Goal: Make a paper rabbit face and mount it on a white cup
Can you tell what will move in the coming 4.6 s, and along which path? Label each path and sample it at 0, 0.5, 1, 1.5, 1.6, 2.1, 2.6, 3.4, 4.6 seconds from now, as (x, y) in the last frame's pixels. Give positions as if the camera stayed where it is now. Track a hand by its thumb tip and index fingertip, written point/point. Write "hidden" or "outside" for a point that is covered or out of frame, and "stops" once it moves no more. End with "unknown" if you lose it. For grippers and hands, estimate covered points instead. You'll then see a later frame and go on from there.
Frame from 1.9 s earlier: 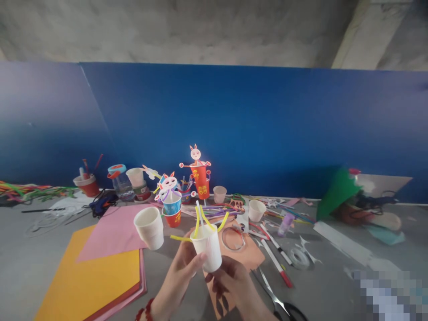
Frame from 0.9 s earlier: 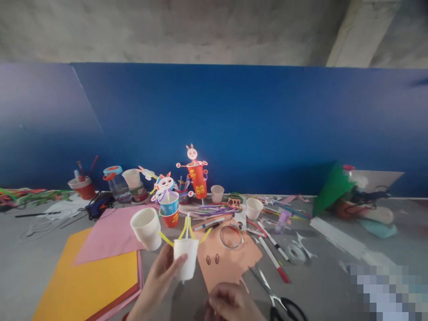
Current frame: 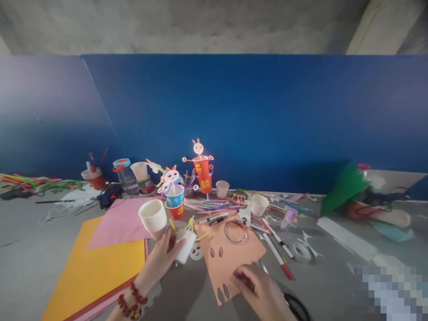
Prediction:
white paper cup with yellow straws: (185, 246) (184, 244) (183, 234) stops
round white paper rabbit face: (196, 252) (196, 252) hidden hidden hidden (207, 249) (225, 263) (224, 280) (215, 269)
purple glue stick: (289, 218) (289, 218) (289, 218) (289, 218) (289, 218) (289, 218) (289, 218) (289, 218) (282, 234)
left hand: (183, 239)/(179, 231) (178, 242)/(176, 232) (198, 252)/(202, 246) (197, 250)/(201, 249) (196, 252)/(201, 250) (196, 247)/(198, 252) (209, 272)/(216, 260) (226, 283)/(231, 283) (203, 275)/(219, 252)
right hand: (235, 276)/(236, 284) (234, 278)/(234, 285) (236, 281)/(234, 285) (234, 281)/(233, 285) (235, 280)/(233, 285) (229, 275)/(228, 277) (235, 266)/(234, 272) (236, 283)/(233, 290) (278, 235)/(273, 224)

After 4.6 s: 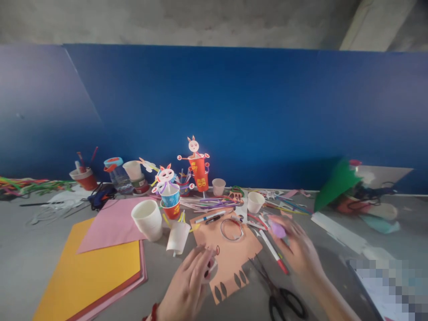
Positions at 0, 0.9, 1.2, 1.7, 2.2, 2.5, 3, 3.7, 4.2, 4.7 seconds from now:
round white paper rabbit face: (211, 270) (211, 282) (208, 284) (204, 267) (196, 265) (197, 264) (197, 269) (197, 269) (193, 276) (193, 276)
purple glue stick: (278, 231) (235, 271) (231, 279) (269, 245) (268, 239) (261, 238) (253, 235) (279, 213) stops
left hand: (200, 276)/(216, 252) (206, 282)/(222, 274) (200, 280)/(217, 279) (207, 268)/(209, 265) (195, 268)/(201, 255) (190, 269)/(198, 258) (189, 272)/(199, 263) (191, 272)/(199, 264) (201, 253)/(208, 251) (215, 238)/(224, 239)
right hand: (274, 232)/(269, 221) (234, 269)/(234, 279) (231, 281)/(231, 287) (267, 249)/(271, 240) (266, 247)/(275, 231) (238, 250)/(230, 238) (254, 246)/(250, 234) (272, 217)/(277, 218) (237, 237)/(234, 235) (236, 236)/(231, 239)

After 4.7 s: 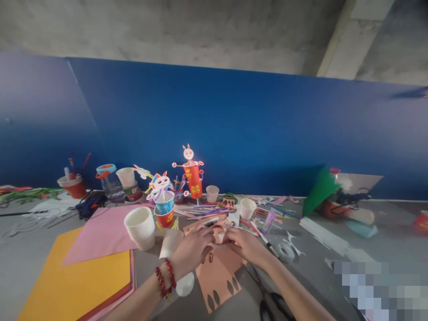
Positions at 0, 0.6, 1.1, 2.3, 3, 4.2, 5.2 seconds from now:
round white paper rabbit face: (185, 284) (185, 284) (185, 284) (185, 284) (188, 281) hidden (211, 270)
thin roll of double-sided tape: (220, 234) (218, 236) (217, 238) (208, 227) (205, 232) stops
small strip of white tape: hidden hidden hidden (235, 244) (226, 262) (225, 268) (218, 242)
left hand: (209, 245)/(218, 246) (219, 244)/(218, 253) (214, 242)/(218, 248) (205, 229)/(210, 233) (182, 291)/(184, 281) unknown
right hand: (230, 242)/(225, 246) (223, 245)/(225, 246) (224, 245)/(227, 250) (237, 242)/(238, 246) (231, 262)/(232, 268) (228, 268)/(230, 273) (222, 265)/(221, 247)

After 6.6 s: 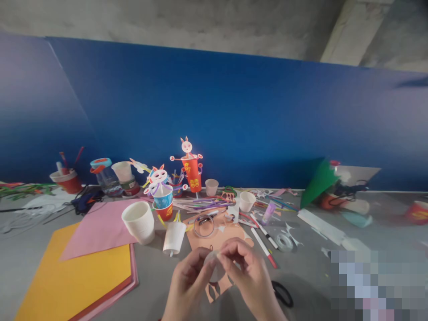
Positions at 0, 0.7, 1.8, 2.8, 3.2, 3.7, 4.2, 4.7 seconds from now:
round white paper rabbit face: (214, 266) (214, 269) (211, 273) (214, 284) stops
left hand: (217, 260)/(219, 266) (215, 260)/(214, 272) (216, 279)/(217, 283) (210, 284)/(216, 284) (211, 283)/(217, 285) stops
right hand: (221, 253)/(222, 263) (220, 257)/(220, 246) (221, 273)/(215, 276) (221, 276)/(211, 276) (223, 275)/(213, 276) stops

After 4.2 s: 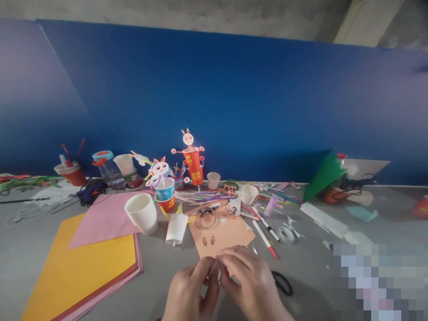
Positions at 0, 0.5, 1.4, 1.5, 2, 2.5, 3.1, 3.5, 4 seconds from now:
round white paper rabbit face: (219, 271) (218, 271) (219, 270) (219, 270) (220, 271) (220, 270) (212, 268) (203, 265) (204, 271)
left hand: (213, 272)/(219, 277) (214, 272)/(219, 276) (214, 272)/(218, 278) (214, 272)/(218, 278) (214, 274)/(220, 278) (216, 272)/(220, 279) (213, 264)/(216, 269) (203, 261)/(203, 263) (208, 267)/(202, 272)
right hand: (226, 262)/(215, 265) (226, 263)/(216, 268) (228, 265)/(218, 266) (227, 264)/(218, 267) (227, 265)/(218, 265) (228, 265)/(221, 269) (243, 257)/(243, 265) (274, 242)/(268, 245) (215, 260)/(212, 260)

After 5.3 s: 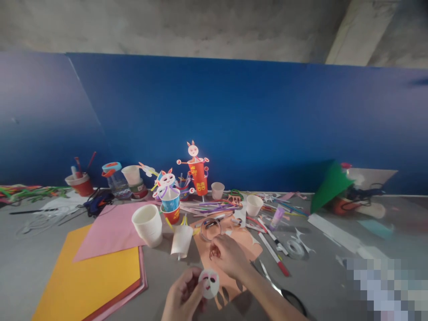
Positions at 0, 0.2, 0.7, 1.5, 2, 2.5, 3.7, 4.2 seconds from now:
round white paper rabbit face: (209, 283) (202, 282) (217, 280) (224, 282) (224, 283) (224, 285) (211, 279) (208, 273)
paper rabbit ear with red outline: (211, 254) (211, 255) (224, 268) (222, 264) (221, 264) (221, 266) (208, 260) (205, 255)
left hand: (208, 278)/(208, 285) (206, 284)/(212, 283) (213, 281)/(218, 286) (222, 274)/(218, 287) (222, 274)/(218, 289) (223, 274)/(220, 289) (213, 272)/(208, 283) (208, 268)/(203, 279)
right hand: (218, 254)/(211, 255) (217, 255)/(212, 255) (229, 266)/(230, 268) (226, 261)/(227, 265) (225, 262)/(225, 264) (224, 262)/(222, 264) (232, 250)/(230, 253) (224, 255)/(220, 252)

